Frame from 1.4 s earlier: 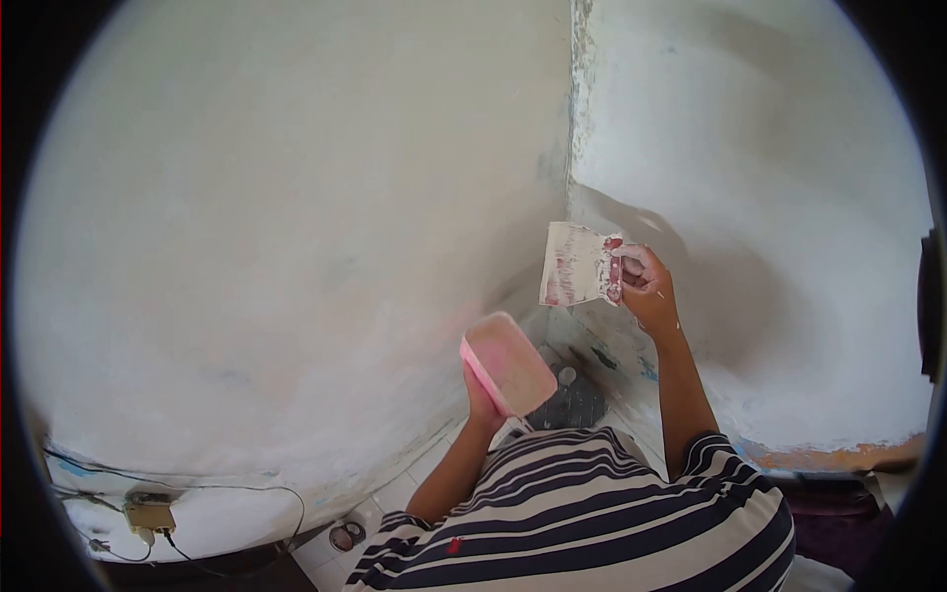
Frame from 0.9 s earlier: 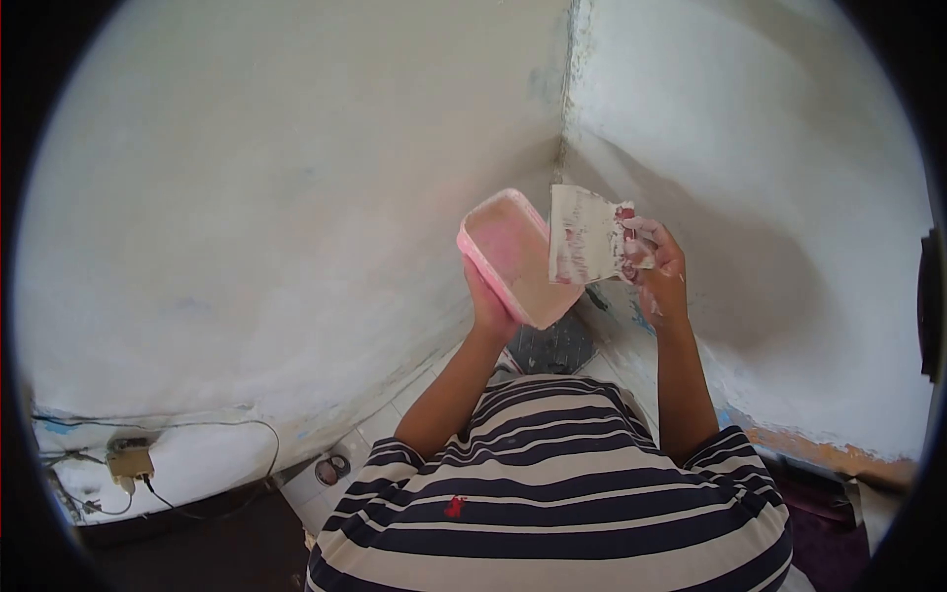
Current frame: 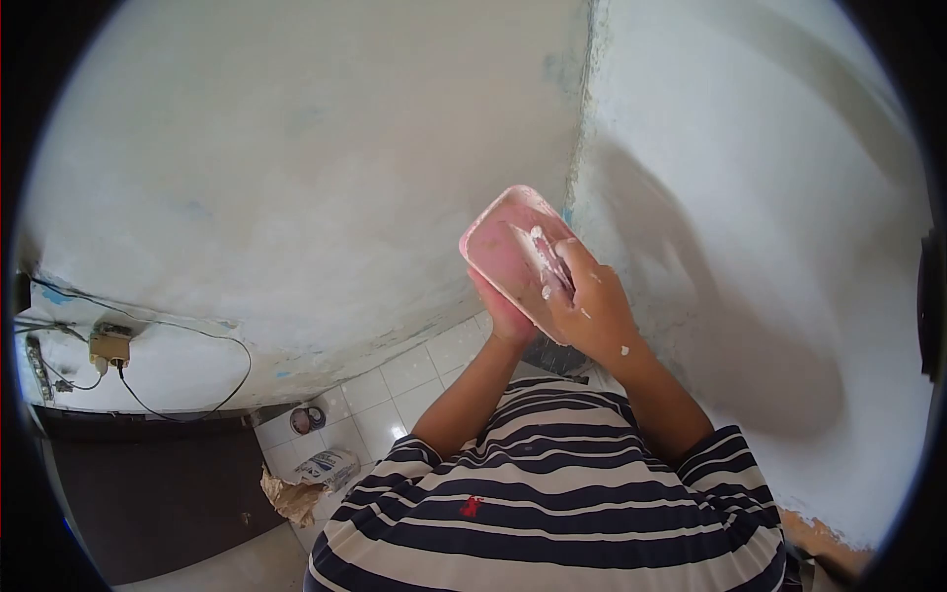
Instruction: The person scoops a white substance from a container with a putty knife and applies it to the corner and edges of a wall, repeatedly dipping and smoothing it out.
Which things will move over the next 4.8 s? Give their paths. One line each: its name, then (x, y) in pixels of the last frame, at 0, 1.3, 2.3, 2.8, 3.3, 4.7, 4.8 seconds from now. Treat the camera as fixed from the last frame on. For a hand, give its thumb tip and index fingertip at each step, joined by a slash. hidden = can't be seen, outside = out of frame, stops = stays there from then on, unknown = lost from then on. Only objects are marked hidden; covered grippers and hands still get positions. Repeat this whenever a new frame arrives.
pink plastic container: (513, 258) (463, 280) (465, 278) (481, 269) hidden (486, 268) (481, 265)
putty knife: (545, 260) outside outside outside outside outside outside
left hand: (462, 268)/(509, 226) (418, 260)/(462, 252) (419, 258)/(461, 252) (436, 250)/(480, 244) unknown
right hand: (553, 273)/(557, 252) outside outside outside outside outside outside

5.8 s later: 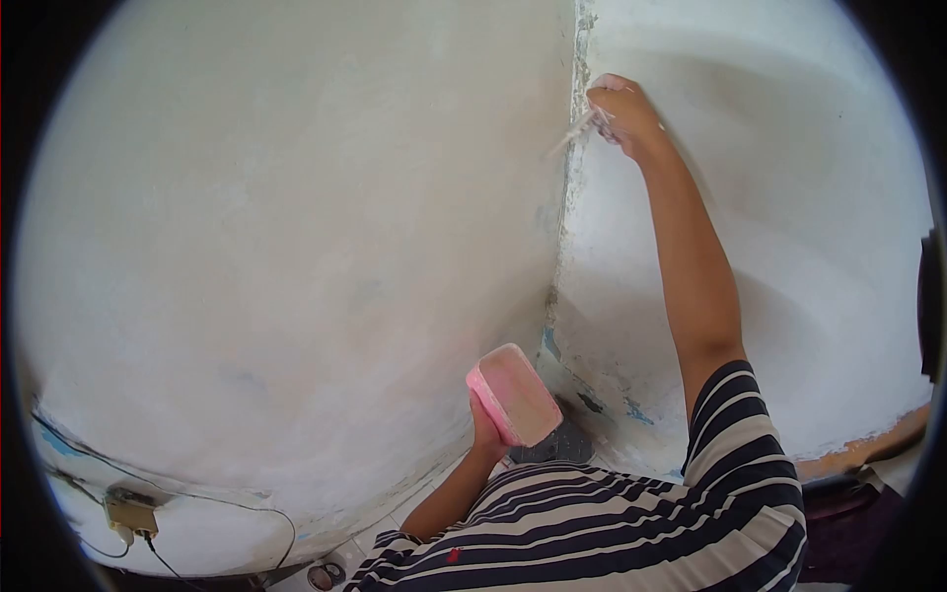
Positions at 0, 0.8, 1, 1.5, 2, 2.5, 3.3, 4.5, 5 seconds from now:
pink plastic container: (513, 395) (516, 392) (511, 394) (507, 401) (511, 399) (507, 404) (507, 404) (529, 363) (530, 362)
putty knife: (583, 126) (535, 95) (570, 189) (536, 250) (567, 267) (565, 125) (589, 108) (584, 378) (580, 414)
left hand: (470, 389)/(503, 373) (471, 387)/(503, 371) (469, 391)/(501, 371) (464, 398)/(495, 380) (468, 395)/(499, 379) (466, 395)/(498, 382) (467, 393)/(499, 383) (487, 403)/(497, 357) (495, 409)/(509, 361)
right hand: (588, 93)/(588, 96) (560, 68)/(565, 67) (588, 162)/(590, 160) (546, 228)/(549, 225) (583, 247)/(584, 247) (588, 93)/(589, 92) (619, 93)/(619, 90) (608, 392)/(601, 384) (615, 435)/(600, 422)

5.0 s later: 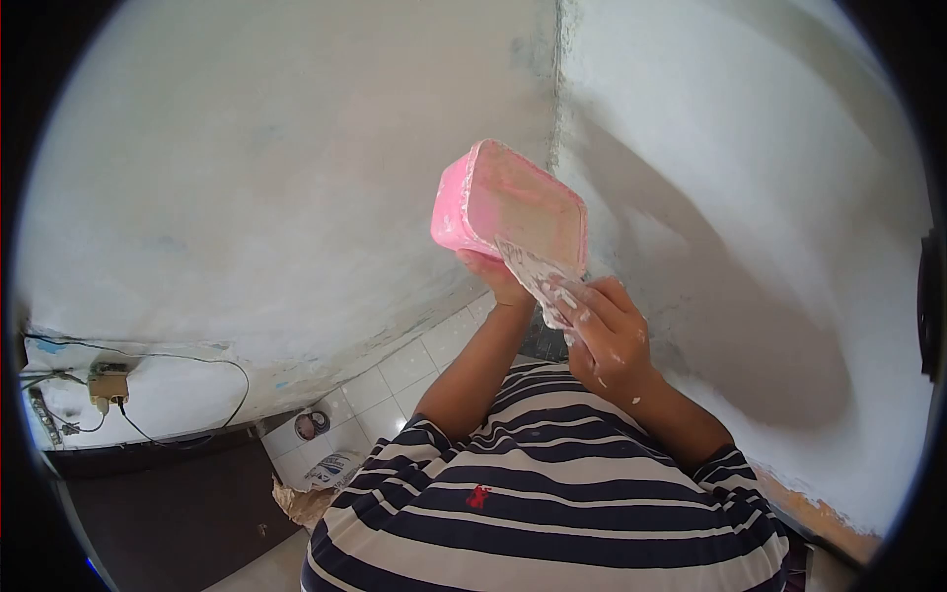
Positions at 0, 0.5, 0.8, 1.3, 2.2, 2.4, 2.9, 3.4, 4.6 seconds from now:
pink plastic container: (509, 210) (507, 247) (519, 249) (513, 255) (455, 287) (443, 294) (443, 300) (438, 308) (437, 289)
putty knife: (540, 278) (581, 262) (549, 275) (532, 264) (550, 226) (545, 203) (558, 140) (530, 128) (532, 172)
left hand: (451, 254)/(485, 206) (468, 277)/(488, 231) (462, 261)/(509, 219) (469, 236)/(507, 233) (412, 263)/(452, 260) (404, 271)/(442, 270) (406, 276)/(443, 276) (404, 282)/(436, 281) (400, 265)/(433, 263)
right hand: (580, 325)/(562, 297) (609, 259)/(598, 237) (567, 266)/(562, 254) (544, 245)/(532, 241) (560, 224)/(560, 221) (548, 195)/(551, 196) (557, 137)/(561, 144) (530, 117)/(535, 127) (542, 157)/(544, 163)

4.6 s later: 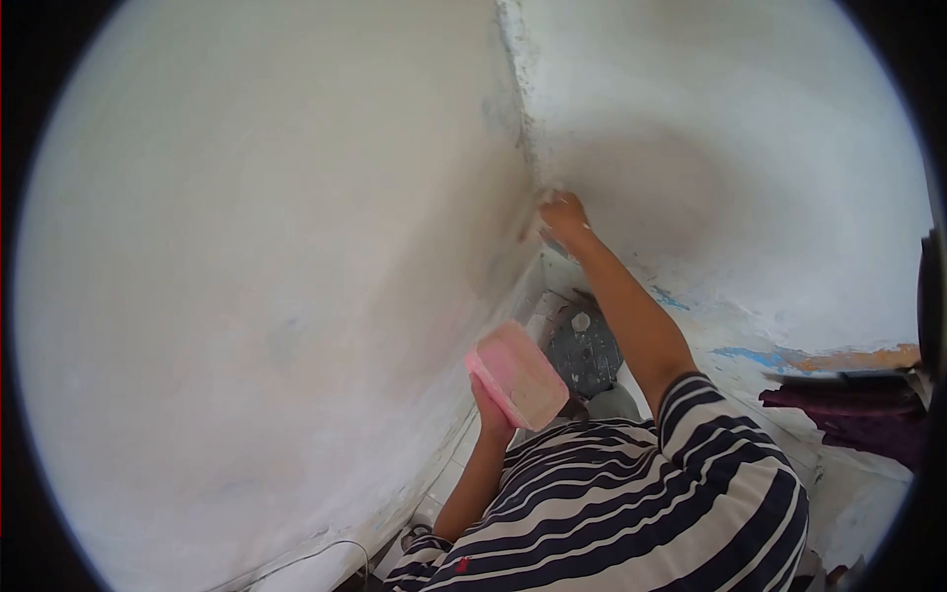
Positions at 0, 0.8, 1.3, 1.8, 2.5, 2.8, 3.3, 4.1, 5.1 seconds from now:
pink plastic container: (516, 376) (512, 378) (511, 388) (512, 394) (513, 401) (514, 404) (514, 404) (502, 401) (505, 391)
putty knife: (539, 216) (542, 186) (557, 230) (529, 231) (547, 235) (527, 216) (530, 231) (517, 181) (516, 158)
right hand: (541, 198)/(544, 201) (550, 178)/(567, 165) (558, 231)/(555, 225) (534, 239)/(537, 229) (548, 237)/(548, 231) (537, 218)/(539, 207) (539, 235)/(539, 225) (528, 173)/(535, 166) (536, 141)/(541, 131)

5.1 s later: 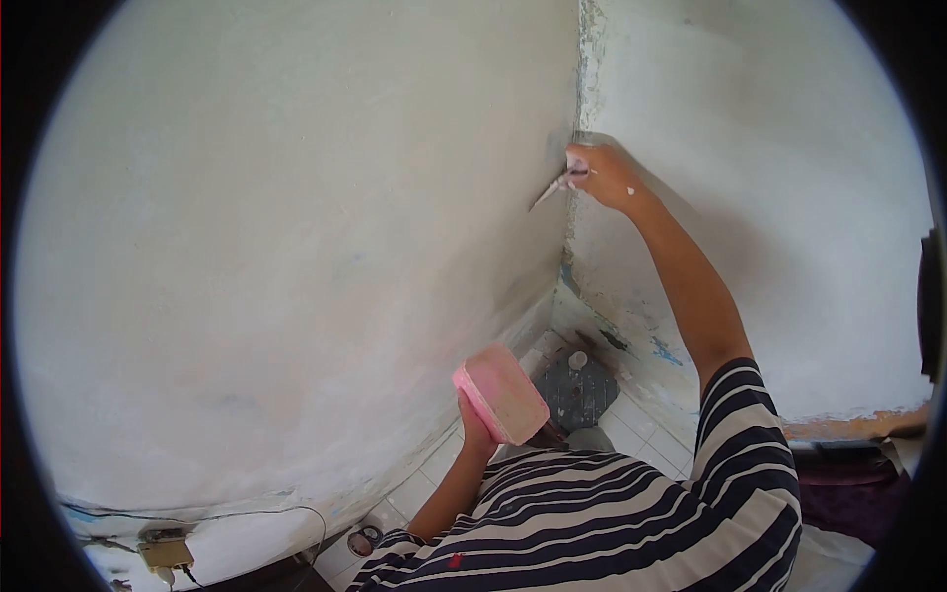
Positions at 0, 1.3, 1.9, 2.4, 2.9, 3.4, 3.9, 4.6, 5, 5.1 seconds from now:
putty knife: (555, 185) (554, 201) (565, 202) (590, 53) (565, 128) (573, 171) (588, 58) (553, 126) (541, 260) (529, 264)
right hand: (574, 174)/(580, 166) (565, 195)/(579, 189) (575, 190)/(587, 183) (614, 67)/(626, 54) (588, 121)/(592, 111) (587, 163)/(598, 150) (608, 76)/(622, 65) (566, 131)/(580, 120) (552, 258)/(558, 247) (539, 265)/(547, 255)

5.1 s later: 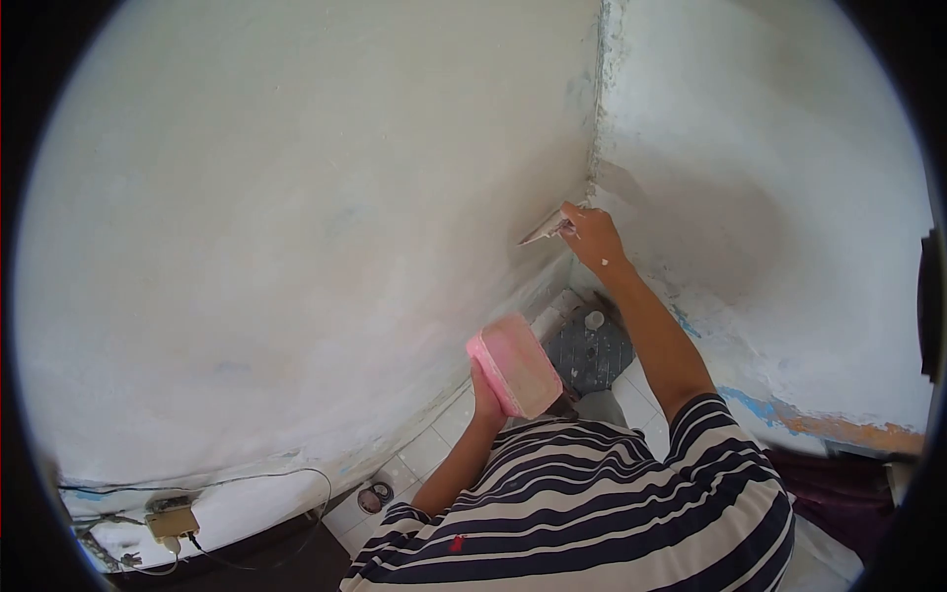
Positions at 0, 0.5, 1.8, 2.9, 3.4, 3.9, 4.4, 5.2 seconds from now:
putty knife: (549, 225) (577, 137) (576, 158) (624, 41) (570, 10) (570, 130) (588, 139) (608, 273)
right hand: (559, 226)/(568, 216) (598, 160)/(612, 147) (592, 155)/(601, 143) (640, 48)/(652, 25) (593, 4)/outside (588, 117)/(593, 107) (606, 119)/(606, 104) (633, 274)/(637, 258)

